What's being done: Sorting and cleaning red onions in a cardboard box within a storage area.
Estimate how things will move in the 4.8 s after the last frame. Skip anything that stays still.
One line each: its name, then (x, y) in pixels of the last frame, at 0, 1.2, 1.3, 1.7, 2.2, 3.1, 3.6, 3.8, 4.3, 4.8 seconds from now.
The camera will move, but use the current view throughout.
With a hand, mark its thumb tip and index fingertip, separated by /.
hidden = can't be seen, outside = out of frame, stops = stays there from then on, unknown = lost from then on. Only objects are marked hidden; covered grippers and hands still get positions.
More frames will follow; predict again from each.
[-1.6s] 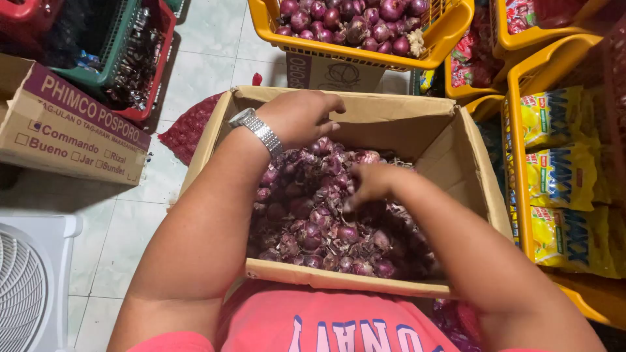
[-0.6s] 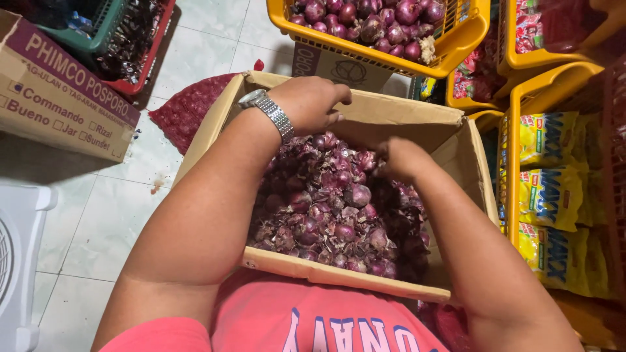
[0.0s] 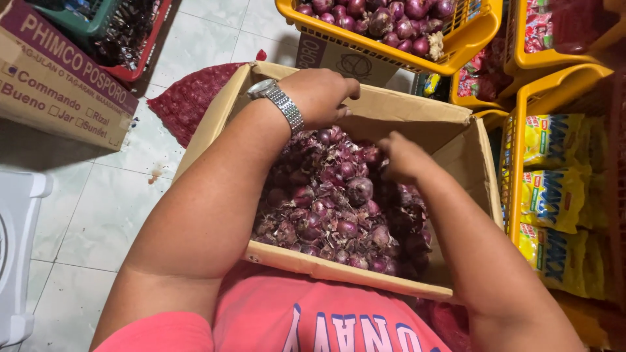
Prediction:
red onion: hidden hidden hidden hidden (391, 124) (389, 108) (397, 101) (406, 100) (412, 116) (418, 123)
left hand: (346, 114)/(354, 96) (348, 111)/(354, 92) (347, 109)/(354, 91) (351, 111)/(357, 92) (365, 120)/(378, 102) (392, 136)/(399, 95) (388, 123)/(402, 83) (388, 118)/(406, 74) (389, 109)/(402, 83) (401, 128)/(414, 110)
right hand: (383, 177)/(378, 150) (374, 212)/(353, 184) (384, 203)/(367, 174) (362, 181)/(344, 162) (403, 136)/(386, 108) (400, 144)/(394, 136) (390, 110)/(384, 83) (425, 86)/(405, 92) (396, 131)/(395, 94) (389, 144)/(400, 69)

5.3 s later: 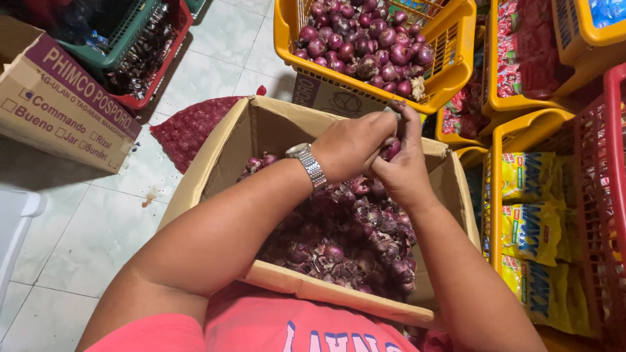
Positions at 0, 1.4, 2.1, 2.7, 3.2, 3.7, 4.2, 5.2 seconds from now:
red onion: (390, 148) (395, 134) (386, 146) (384, 145) (376, 122) (379, 128) (385, 135) (403, 132)
left hand: (389, 146)/(386, 134) (366, 144)/(367, 135) (372, 154)/(402, 117) (375, 159)/(406, 121) (372, 137)/(395, 90) (373, 142)/(399, 91) (377, 151)/(403, 112) (374, 137)/(387, 123)
right hand: (361, 154)/(393, 103) (404, 141)/(392, 118) (388, 166)/(378, 124) (383, 159)/(389, 116) (386, 181)/(382, 168) (386, 182)/(383, 178) (391, 149)/(387, 125) (425, 128)/(408, 110)

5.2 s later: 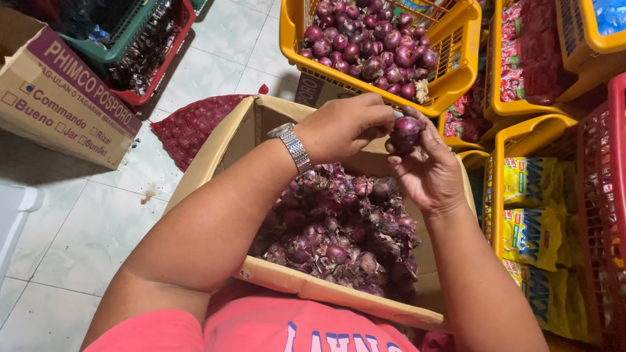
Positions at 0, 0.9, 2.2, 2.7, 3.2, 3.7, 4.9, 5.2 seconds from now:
red onion: (406, 133) (399, 131) (397, 133) (397, 137) (395, 141) (402, 137) (394, 141) (397, 142)
small metal blade: (397, 113) hidden hidden hidden hidden hidden (389, 116) (383, 118)
left hand: (377, 138)/(391, 123) (387, 146)/(393, 125) (384, 141)/(393, 111) (385, 142)/(397, 119) (386, 148)/(394, 124) (389, 129)/(401, 111) (396, 159)/(401, 123) (396, 157)/(394, 130)
right hand: (428, 130)/(411, 111) (396, 146)/(405, 117) (410, 149)/(401, 113) (406, 156)/(403, 118) (397, 160)/(398, 121) (418, 141)/(423, 127) (409, 131)/(388, 130) (411, 129)/(393, 133)

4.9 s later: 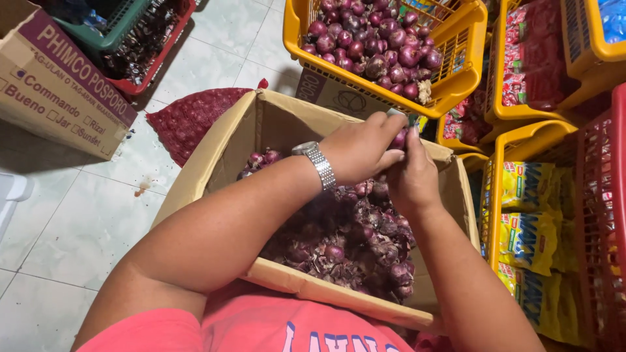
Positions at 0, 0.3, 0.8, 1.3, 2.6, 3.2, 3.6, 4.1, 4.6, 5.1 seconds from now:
red onion: (399, 140) (402, 140) (415, 114) hidden hidden hidden hidden hidden hidden hidden
red onion: hidden hidden hidden hidden (385, 158) (403, 150) (403, 146) (403, 137) (404, 131) (402, 132)
left hand: (401, 158)/(408, 122) (402, 155)/(401, 129) (378, 184)/(386, 171) (370, 180)/(381, 169) (373, 157)/(389, 140) (386, 158)/(412, 127) (389, 156)/(410, 128) (392, 146)/(419, 120) (394, 146)/(413, 112) (391, 145)/(413, 115)
right hand: (415, 130)/(394, 127) (417, 128)/(399, 131) (436, 105)/(426, 107) (363, 201)/(358, 179) (397, 154)/(381, 134) (415, 133)/(401, 124) (423, 127)/(405, 127) (418, 135)/(414, 119) (424, 143)/(423, 122) (411, 144)/(420, 121)

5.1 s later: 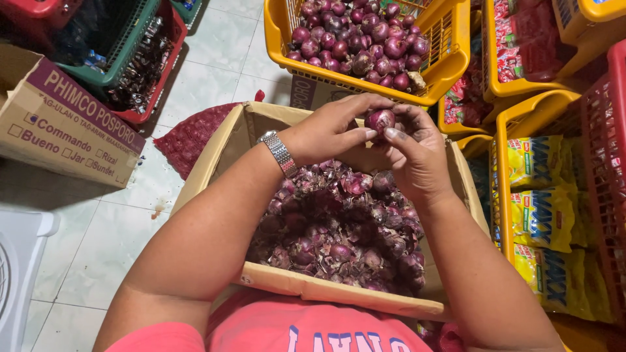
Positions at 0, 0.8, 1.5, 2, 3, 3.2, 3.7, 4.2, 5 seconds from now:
red onion: (380, 122) (379, 122) (392, 131) (380, 142) (387, 132) (388, 134) (394, 124) (397, 121) (390, 129)
left hand: (371, 136)/(388, 104) (373, 137)/(391, 104) (380, 140)/(398, 110) (382, 136)/(381, 123) (382, 122)/(382, 114) (381, 119)/(380, 112) (358, 110)/(363, 104) (369, 129)/(365, 121) (370, 129)/(369, 122)
right hand: (391, 133)/(397, 109) (385, 131)/(393, 125) (399, 136)/(397, 115) (395, 139)/(386, 122) (370, 147)/(399, 124) (378, 147)/(398, 130) (403, 134)/(401, 107) (421, 113)/(399, 113) (385, 147)/(404, 122)

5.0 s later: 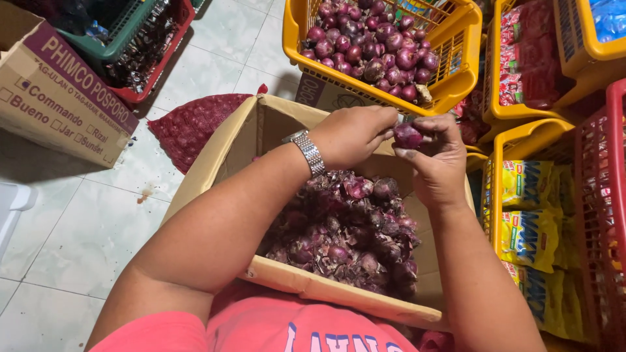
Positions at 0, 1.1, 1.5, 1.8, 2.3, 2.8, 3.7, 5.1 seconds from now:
red onion: (408, 136) (425, 136) (423, 132) (410, 134) (407, 135) (400, 138) (404, 142) (407, 145)
left hand: (388, 134)/(388, 127) (380, 147)/(386, 141) (381, 151)/(381, 144) (382, 145)/(389, 136) (392, 137)/(389, 124) (391, 132)/(388, 121) (387, 142)/(403, 119) (391, 145)/(402, 123)
right hand: (401, 153)/(423, 131) (441, 122)/(423, 127) (443, 119)/(410, 129) (425, 129)/(412, 120) (407, 148)/(414, 118) (392, 152)/(408, 126) (424, 139)/(407, 121) (425, 128)/(402, 126)

